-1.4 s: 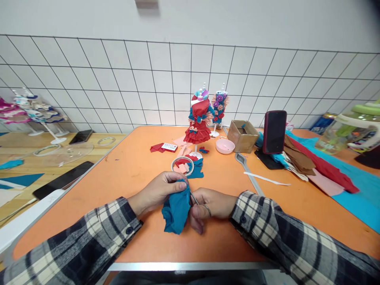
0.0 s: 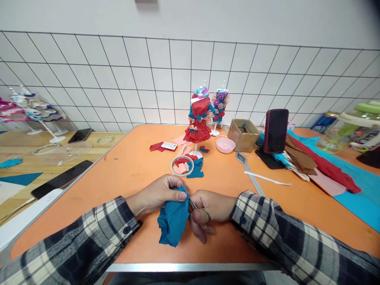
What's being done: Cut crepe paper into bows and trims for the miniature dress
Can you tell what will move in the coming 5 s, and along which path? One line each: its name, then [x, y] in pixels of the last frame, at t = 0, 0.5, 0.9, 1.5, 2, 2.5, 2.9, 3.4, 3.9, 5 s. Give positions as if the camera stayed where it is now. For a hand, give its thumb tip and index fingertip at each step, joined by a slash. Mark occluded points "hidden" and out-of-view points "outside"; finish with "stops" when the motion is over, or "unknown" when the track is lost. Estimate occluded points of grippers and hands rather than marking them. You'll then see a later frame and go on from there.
teal crepe paper piece: [174, 219] [173, 222] [177, 203] [175, 212] [177, 186] [180, 191] [182, 192] [177, 191] [178, 200] [167, 191]
small metal scissors: [195, 207] [194, 206] [197, 194] [196, 193] [211, 163] [216, 168] [216, 166] [211, 173] hidden [213, 165]
left hand: [187, 199]/[185, 199] [189, 201]/[185, 201] [183, 181]/[189, 188] [189, 186]/[189, 194] [181, 172]/[184, 166] [182, 181]/[187, 170] [179, 185]/[183, 166] [178, 177]/[179, 159] [179, 184]/[181, 159] [164, 170]/[166, 174]
right hand: [195, 220]/[192, 238] [195, 217]/[197, 237] [196, 203]/[190, 220] [200, 201]/[193, 214] [203, 176]/[208, 162] [210, 182]/[214, 173] [209, 182]/[216, 173] [208, 189]/[210, 181] [184, 181]/[181, 173] [174, 188]/[178, 187]

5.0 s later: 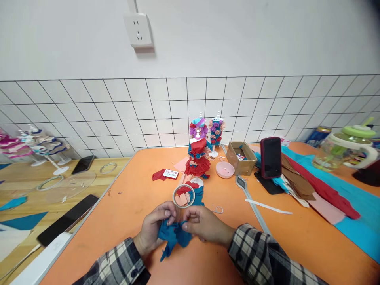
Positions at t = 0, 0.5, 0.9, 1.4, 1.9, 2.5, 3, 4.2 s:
teal crepe paper piece: [175, 236] [193, 237] [191, 234] [194, 248] [193, 232] [195, 203] [183, 208] [161, 182]
left hand: [171, 213]/[172, 217] [185, 225]/[190, 222] [182, 226]/[191, 210] [191, 238]/[190, 246] [183, 240]/[183, 240] [182, 208]/[183, 207] [182, 210]/[185, 209] [155, 186]/[164, 183]
right hand: [181, 230]/[184, 226] [190, 225]/[188, 225] [191, 227]/[189, 216] [194, 242]/[192, 241] [197, 230]/[190, 219] [200, 198]/[197, 187] [198, 204]/[193, 207] [164, 179]/[167, 173]

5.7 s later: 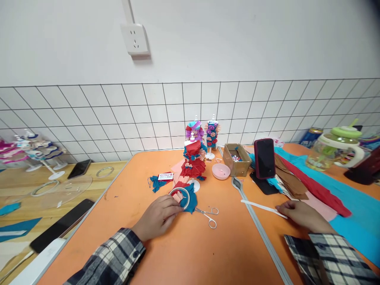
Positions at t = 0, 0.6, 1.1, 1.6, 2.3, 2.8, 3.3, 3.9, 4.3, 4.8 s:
white paper strip: hidden [260, 205] [261, 207] [233, 225] [181, 259] [176, 251] [189, 234] [186, 233] [183, 215] [191, 219]
left hand: [173, 213]/[185, 212] [174, 214]/[184, 214] [182, 226]/[188, 224] [181, 226]/[185, 226] [190, 234]/[192, 235] [188, 233]/[187, 234] [189, 223]/[188, 228] [189, 223]/[193, 227] [182, 211]/[185, 213] [189, 219]/[190, 217]

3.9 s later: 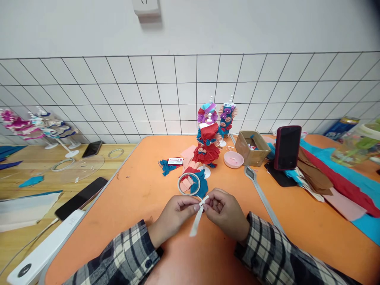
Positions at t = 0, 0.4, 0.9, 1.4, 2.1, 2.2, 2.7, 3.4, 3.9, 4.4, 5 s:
white paper strip: [198, 216] [194, 199] [203, 204] [209, 208] [210, 210] [210, 211] [201, 215] [208, 219] [215, 222] [218, 221] [218, 210]
left hand: [202, 208]/[205, 212] [195, 195]/[197, 197] [202, 203]/[201, 202] [204, 210]/[203, 208] [204, 210]/[203, 210] [203, 210]/[204, 205] [201, 211]/[202, 201] [197, 217]/[199, 224] [202, 218]/[204, 213] [210, 218]/[204, 221] [207, 208]/[206, 210]
right hand: [204, 207]/[205, 208] [206, 203]/[207, 205] [202, 207]/[199, 190] [218, 197]/[209, 183] [223, 187]/[219, 179] [220, 190]/[215, 183] [204, 213]/[205, 210] [227, 184]/[226, 185] [237, 177]/[226, 172] [218, 191]/[215, 177] [226, 184]/[220, 175]

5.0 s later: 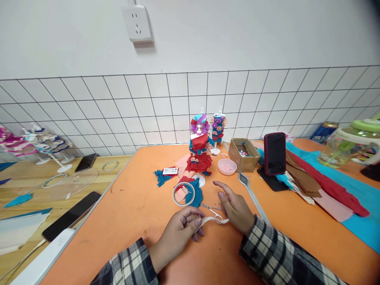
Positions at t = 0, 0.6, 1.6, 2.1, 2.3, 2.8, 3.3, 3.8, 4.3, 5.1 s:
white paper strip: [213, 219] [205, 217] [206, 216] [201, 218] [193, 224] [198, 219] [260, 197] [251, 196] [260, 194] [260, 194]
left hand: [201, 218]/[201, 220] [202, 219]/[200, 222] [201, 224]/[197, 220] [185, 208]/[183, 203] [184, 204]/[186, 201] [195, 212]/[202, 212] [186, 211]/[201, 216] [192, 219]/[206, 224] [182, 204]/[184, 200] [182, 206]/[185, 206]
right hand: [220, 192]/[215, 184] [206, 211]/[221, 180] [215, 202]/[231, 175] [211, 206]/[216, 180] [217, 199]/[231, 173] [205, 220]/[220, 197] [256, 190]/[268, 165] [253, 191]/[256, 167] [271, 186]/[310, 166] [226, 192]/[223, 194]

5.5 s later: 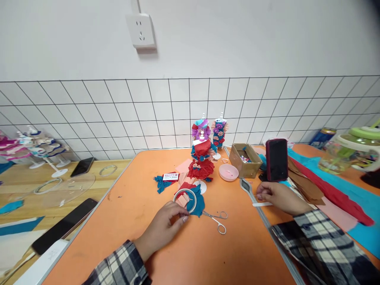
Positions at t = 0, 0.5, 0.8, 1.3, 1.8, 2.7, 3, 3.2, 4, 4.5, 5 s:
white paper strip: [264, 204] [255, 204] [254, 205] [254, 206] [260, 206] [276, 205] [278, 206] [281, 206] [288, 205] [296, 204] [289, 205]
left hand: [186, 217]/[190, 216] [187, 218]/[190, 218] [187, 218]/[191, 219] [187, 220]/[191, 221] [188, 221]/[191, 222] [200, 239]/[201, 243] [225, 252]/[223, 246] [249, 233]/[246, 222] [253, 227]/[251, 221] [256, 231]/[252, 227] [252, 229]/[249, 227]
right hand: [258, 195]/[254, 193] [260, 204]/[256, 207] [257, 209]/[253, 211] [260, 208]/[257, 208] [258, 207]/[253, 198] [259, 210]/[254, 210] [258, 217]/[253, 215] [260, 220]/[252, 211] [264, 225]/[254, 209] [263, 209]/[253, 203] [270, 205]/[260, 200]

